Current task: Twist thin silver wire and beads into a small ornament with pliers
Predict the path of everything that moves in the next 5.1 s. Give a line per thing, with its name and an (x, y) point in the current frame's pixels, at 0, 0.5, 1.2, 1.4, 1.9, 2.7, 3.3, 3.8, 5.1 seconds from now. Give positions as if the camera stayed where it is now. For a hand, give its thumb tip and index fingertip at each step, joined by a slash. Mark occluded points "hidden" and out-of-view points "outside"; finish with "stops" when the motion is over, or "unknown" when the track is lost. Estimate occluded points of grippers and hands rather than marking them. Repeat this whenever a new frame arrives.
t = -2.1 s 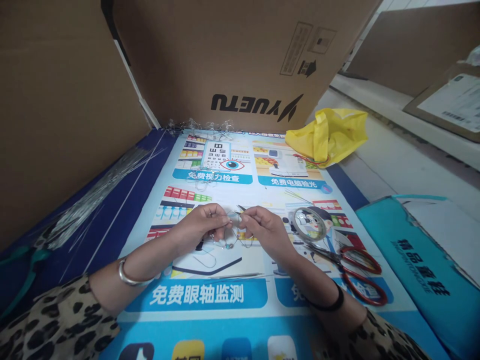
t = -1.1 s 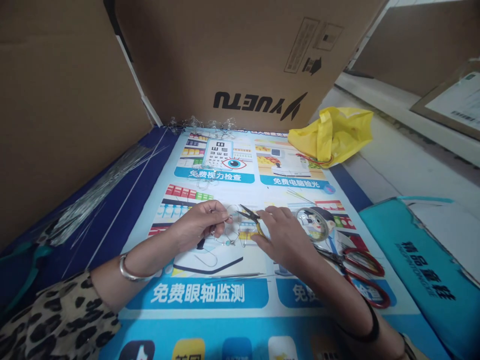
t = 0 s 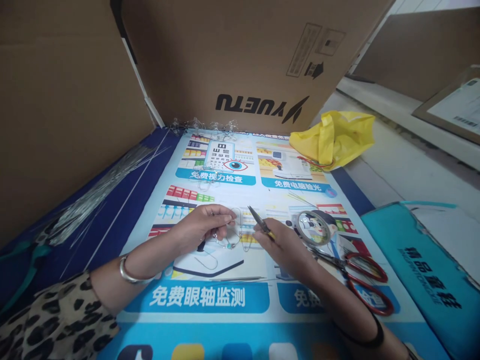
yellow-handled needle-nose pliers: (263, 226) (264, 225) (264, 227) (266, 228) (268, 220) (253, 214) stops
silver wire and bead ornament: (235, 229) (234, 231) (233, 235) (234, 236) (229, 236) (222, 238) (230, 236) (239, 228) (240, 221)
left hand: (233, 217)/(236, 219) (231, 214)/(238, 220) (232, 215)/(238, 225) (232, 216)/(239, 228) (233, 218)/(238, 233) (233, 218)/(235, 235) (228, 212)/(238, 222) (225, 210)/(237, 214) (231, 221)/(236, 216)
right hand: (256, 232)/(259, 235) (254, 230)/(258, 239) (253, 232)/(257, 244) (253, 233)/(256, 244) (257, 223)/(256, 224) (244, 231)/(242, 212) (239, 228)/(235, 223) (249, 222)/(247, 218) (250, 225)/(248, 222)

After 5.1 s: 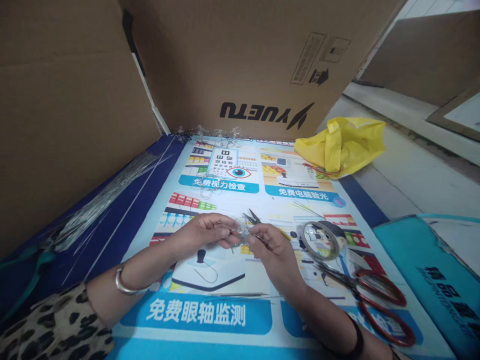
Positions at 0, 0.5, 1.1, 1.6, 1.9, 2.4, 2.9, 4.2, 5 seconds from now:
left hand: (232, 233)/(237, 227) (234, 234)/(239, 232) (227, 220)/(230, 227) (237, 246)/(231, 230) (230, 239)/(228, 236) (235, 236)/(226, 233) (237, 245)/(236, 230) (234, 232)/(235, 219) (227, 217)/(226, 217)
right hand: (251, 237)/(250, 233) (248, 233)/(244, 232) (250, 230)/(249, 234) (248, 234)/(247, 234) (246, 240)/(243, 234) (247, 241)/(237, 237) (249, 247)/(233, 243) (248, 239)/(250, 238) (251, 231)/(246, 232)

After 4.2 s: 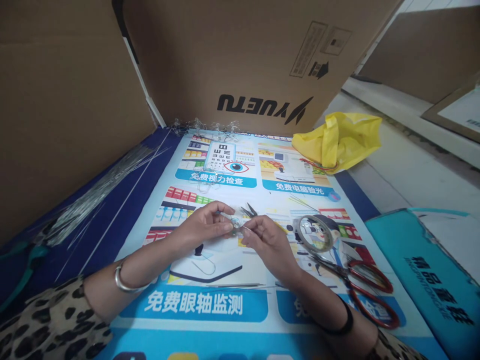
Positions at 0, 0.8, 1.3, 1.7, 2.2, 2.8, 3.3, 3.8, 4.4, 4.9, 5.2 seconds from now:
silver wire and bead ornament: (236, 225) (236, 227) (236, 227) (238, 227) (239, 227) (236, 231) (234, 231) (234, 229) (234, 233) (235, 239) (236, 239)
left hand: (232, 225)/(233, 213) (225, 211)/(224, 211) (224, 211)/(223, 212) (231, 220)/(232, 220) (233, 223)/(231, 229) (228, 214)/(232, 225) (222, 205)/(230, 224) (223, 205)/(229, 227) (227, 209)/(231, 229) (236, 222)/(235, 240) (238, 226)/(231, 240)
right hand: (245, 232)/(248, 231) (249, 224)/(244, 225) (248, 225)/(245, 230) (248, 224)/(247, 234) (250, 223)/(244, 237) (251, 223)/(246, 239) (249, 224)/(243, 236) (248, 224)/(243, 238) (247, 226)/(242, 239) (244, 226)/(243, 242) (243, 226)/(241, 240)

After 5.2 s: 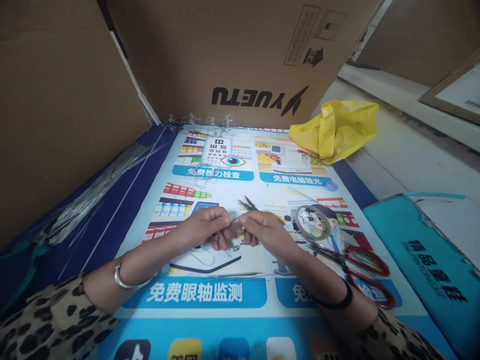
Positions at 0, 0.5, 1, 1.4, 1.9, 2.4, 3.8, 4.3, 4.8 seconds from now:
yellow-handled needle-nose pliers: (256, 211) (256, 211) (256, 211) (256, 211) (256, 211) (255, 211) (258, 215) (259, 219) (260, 224)
left hand: (234, 218)/(229, 231) (233, 219)/(228, 231) (234, 222)/(230, 230) (237, 223)/(235, 225) (241, 220)/(230, 221) stops
right hand: (240, 217)/(239, 232) (244, 214)/(242, 226) (244, 215)/(243, 226) (241, 214)/(241, 224) (236, 210)/(235, 215) (254, 209)/(250, 211) (261, 221)/(251, 217) (264, 219)/(265, 238) (265, 224)/(269, 240)

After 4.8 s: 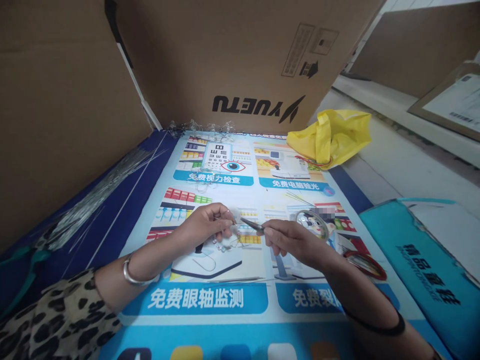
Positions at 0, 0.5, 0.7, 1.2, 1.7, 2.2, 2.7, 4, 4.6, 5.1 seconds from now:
yellow-handled needle-nose pliers: (260, 229) (256, 237) (254, 237) (255, 234) (254, 235) (255, 235) (256, 238) (247, 237) (262, 227) (253, 222)
left hand: (234, 222)/(231, 222) (234, 225)/(230, 223) (234, 224)/(229, 222) (236, 221)/(230, 223) (234, 222)/(230, 221) (230, 225)/(232, 222) (227, 226)/(234, 220) (233, 215)/(225, 223) (228, 213)/(222, 220) (238, 224)/(233, 233)
right hand: (266, 229)/(269, 245) (258, 235)/(264, 254) (256, 236)/(263, 254) (257, 234)/(263, 252) (256, 235)/(261, 254) (257, 235)/(264, 253) (259, 232)/(257, 251) (252, 244)/(249, 233) (260, 231)/(258, 224) (254, 223)/(246, 224)

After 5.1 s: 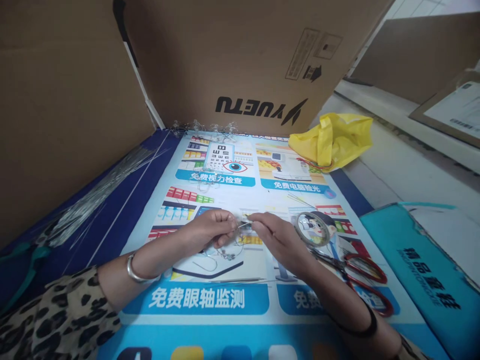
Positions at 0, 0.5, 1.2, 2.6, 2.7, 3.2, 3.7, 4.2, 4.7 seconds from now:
left hand: (241, 224)/(236, 233) (240, 220)/(234, 224) (234, 214)/(238, 223) (237, 217)/(242, 225) (237, 217)/(242, 226) (237, 217)/(241, 228) (239, 223)/(241, 232) (234, 220)/(240, 229) (235, 227)/(242, 231)
right hand: (256, 223)/(248, 225) (254, 221)/(264, 236) (260, 221)/(259, 229) (244, 226)/(239, 229) (243, 227)/(237, 232) (246, 223)/(244, 229) (250, 222)/(248, 227) (254, 217)/(252, 224) (258, 215)/(255, 223)

